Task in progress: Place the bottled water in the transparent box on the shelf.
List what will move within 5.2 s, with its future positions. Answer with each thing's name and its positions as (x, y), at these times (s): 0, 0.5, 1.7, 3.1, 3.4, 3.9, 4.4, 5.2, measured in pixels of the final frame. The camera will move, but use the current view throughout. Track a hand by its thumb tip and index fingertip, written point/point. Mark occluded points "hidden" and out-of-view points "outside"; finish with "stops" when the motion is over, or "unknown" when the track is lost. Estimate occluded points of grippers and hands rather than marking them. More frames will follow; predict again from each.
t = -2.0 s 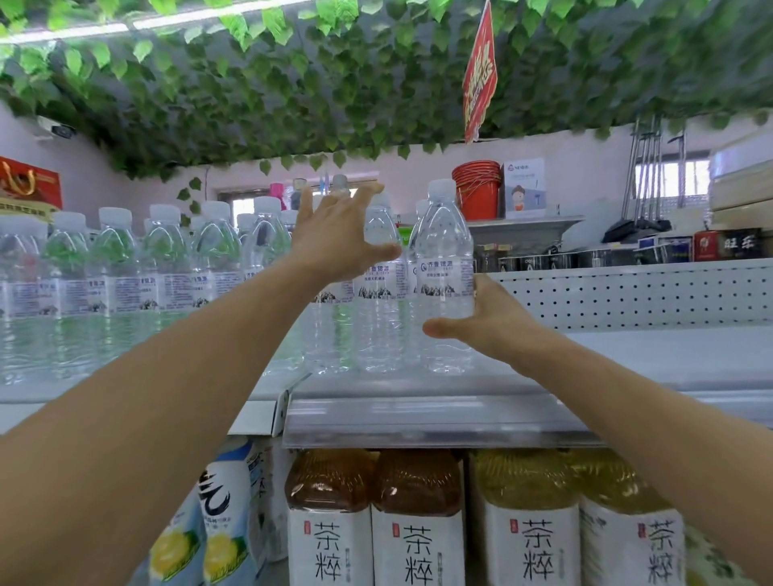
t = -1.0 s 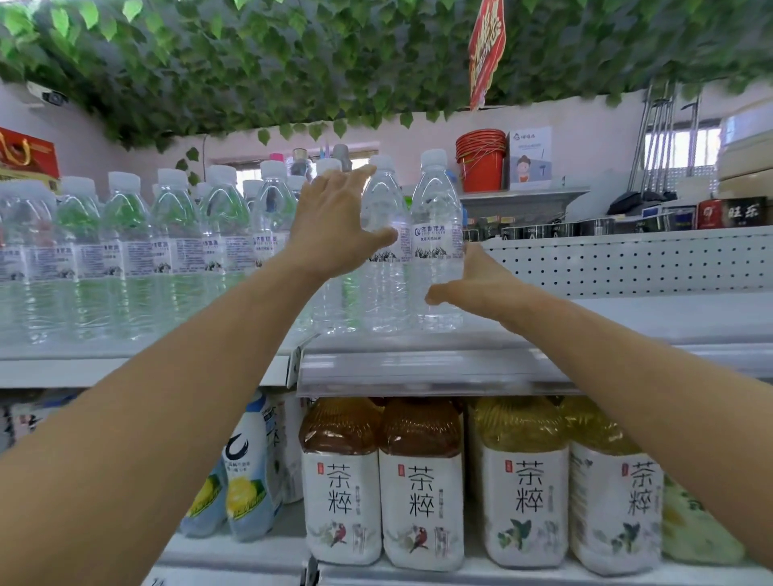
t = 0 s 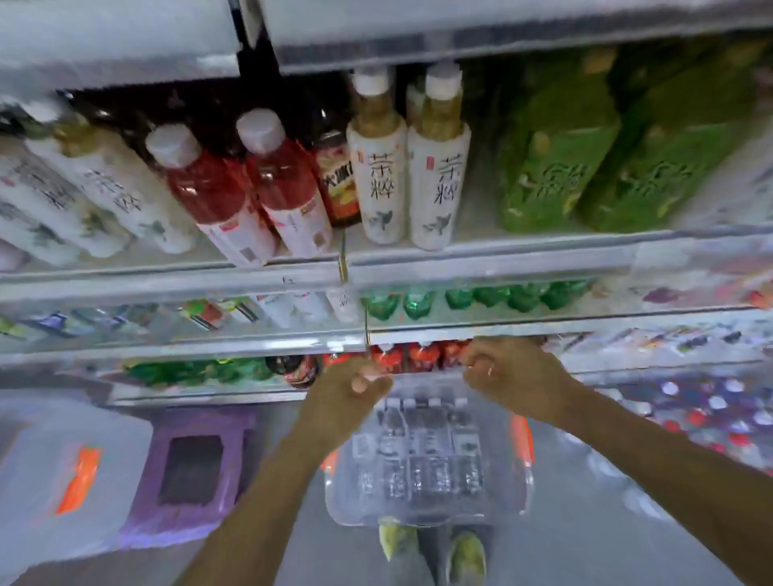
clear water bottle with white cap: (440, 447) (435, 439) (422, 420) hidden hidden hidden hidden hidden
clear water bottle with white cap: (366, 451) (366, 443) (379, 426) hidden hidden hidden hidden hidden
left hand: (395, 382)/(384, 381) (371, 457)/(353, 457) (395, 441)/(383, 420) unknown
right hand: (465, 371)/(462, 369) (420, 472)/(425, 455) (417, 455)/(423, 414) unknown

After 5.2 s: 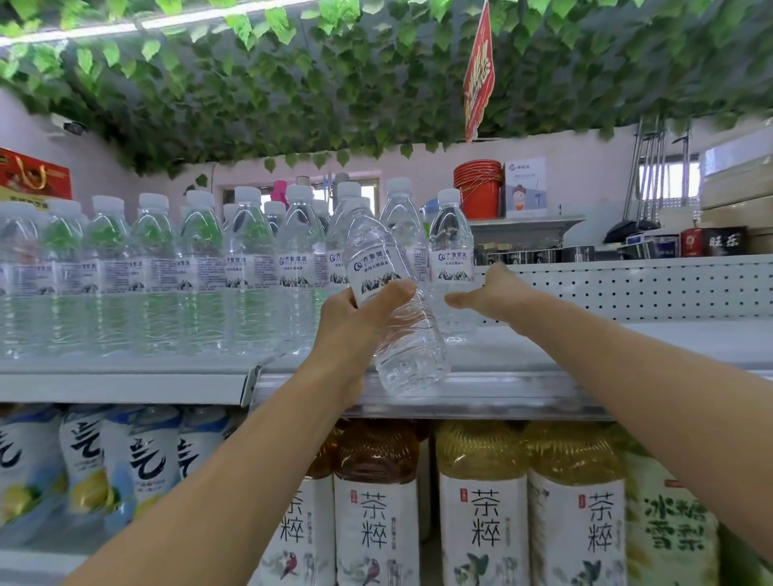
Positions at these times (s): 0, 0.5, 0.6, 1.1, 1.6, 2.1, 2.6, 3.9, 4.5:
clear water bottle with white cap: (452, 265) (461, 229) hidden hidden hidden hidden hidden hidden hidden
clear water bottle with white cap: (389, 298) (430, 221) (455, 222) (462, 262) (456, 264) (456, 267) hidden hidden hidden
left hand: (414, 284)/(403, 294) (435, 215)/(428, 225) (418, 194)/(402, 198) (424, 231)/(407, 177) (413, 230)/(411, 188) (407, 238)/(400, 193) outside outside outside
right hand: (441, 298)/(479, 280) (419, 298)/(431, 264) (436, 297)/(456, 253) (442, 314)/(467, 283) (435, 316)/(468, 283) (445, 311)/(479, 279) (422, 549)/(424, 545) outside outside

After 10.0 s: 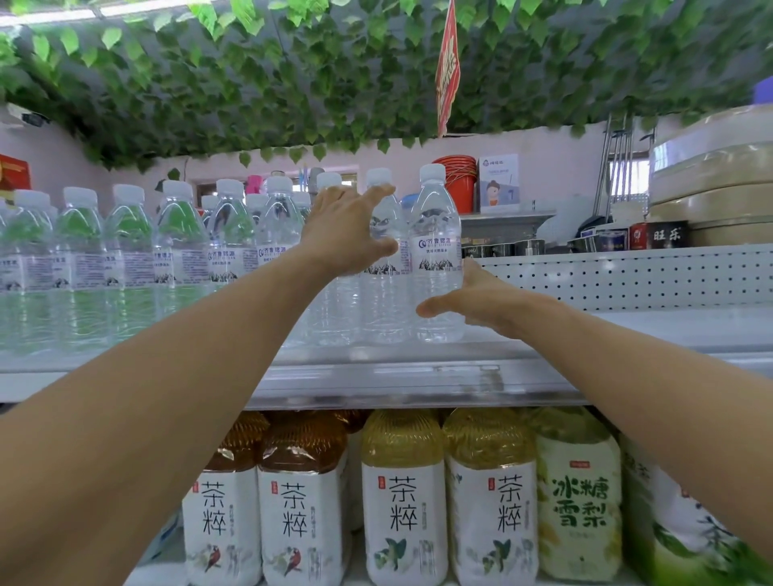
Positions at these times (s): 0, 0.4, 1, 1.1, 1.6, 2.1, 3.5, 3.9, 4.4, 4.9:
clear water bottle with white cap: hidden hidden hidden hidden outside outside outside outside hidden (630, 201)
clear water bottle with white cap: hidden hidden hidden hidden outside outside outside outside outside (472, 306)
left hand: (396, 241)/(388, 179) (397, 245)/(388, 180) (338, 461)/(342, 434) (306, 582)/(315, 557) outside outside outside outside (451, 503)/(429, 456) (488, 267)/(454, 274)
right hand: (413, 310)/(444, 268) (409, 318)/(440, 281) (395, 400)/(407, 397) (367, 487)/(381, 490) outside outside outside outside (462, 510)/(457, 485) (509, 231)/(530, 212)

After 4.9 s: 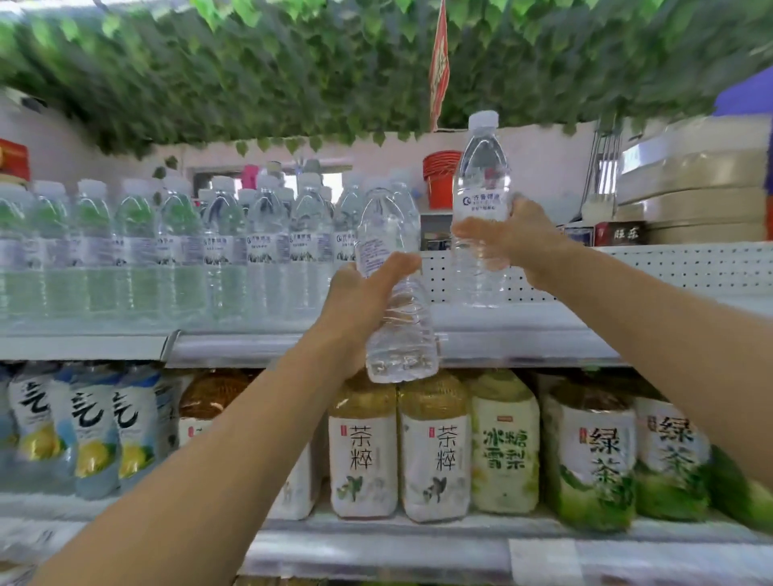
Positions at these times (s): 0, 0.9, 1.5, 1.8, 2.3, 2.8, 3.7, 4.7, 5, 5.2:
clear water bottle with white cap: (481, 210) (442, 244) (442, 236) (442, 236) (442, 236) (442, 236) hidden hidden hidden hidden
clear water bottle with white cap: (393, 282) (385, 277) (389, 277) (391, 258) (426, 244) (465, 241) (443, 246) stops
left hand: (419, 255)/(401, 261) (408, 245)/(360, 255) (415, 255)/(382, 259) (420, 221)/(394, 246) (396, 177)/(415, 192) (396, 233)/(374, 209) (405, 250)/(397, 182) (417, 264)/(405, 199) (422, 266)/(406, 198) (425, 269)/(406, 198)
right hand: (447, 227)/(470, 212) (428, 278)/(442, 269) (444, 239)/(451, 244) (376, 302)/(408, 244) (405, 272)/(404, 272) (442, 264)/(451, 252) (422, 275)/(451, 250) (474, 206)/(467, 235) (462, 210)/(425, 250) (454, 210)/(419, 250)

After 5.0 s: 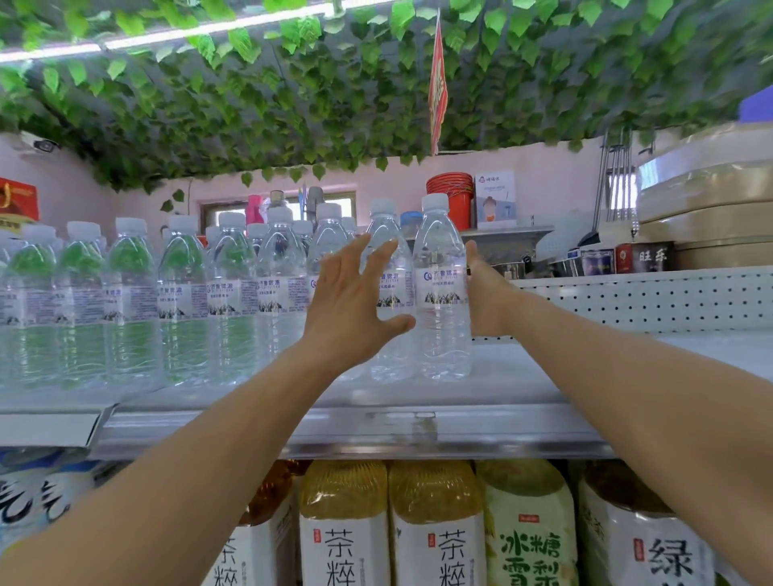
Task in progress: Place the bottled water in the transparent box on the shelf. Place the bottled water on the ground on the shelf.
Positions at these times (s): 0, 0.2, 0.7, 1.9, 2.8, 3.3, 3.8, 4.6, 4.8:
left hand: (415, 315)/(392, 233) (419, 318)/(392, 234) (403, 327)/(389, 239) outside unknown
right hand: (463, 242)/(422, 288) (453, 243)/(415, 288) (440, 338)/(434, 295) outside unknown

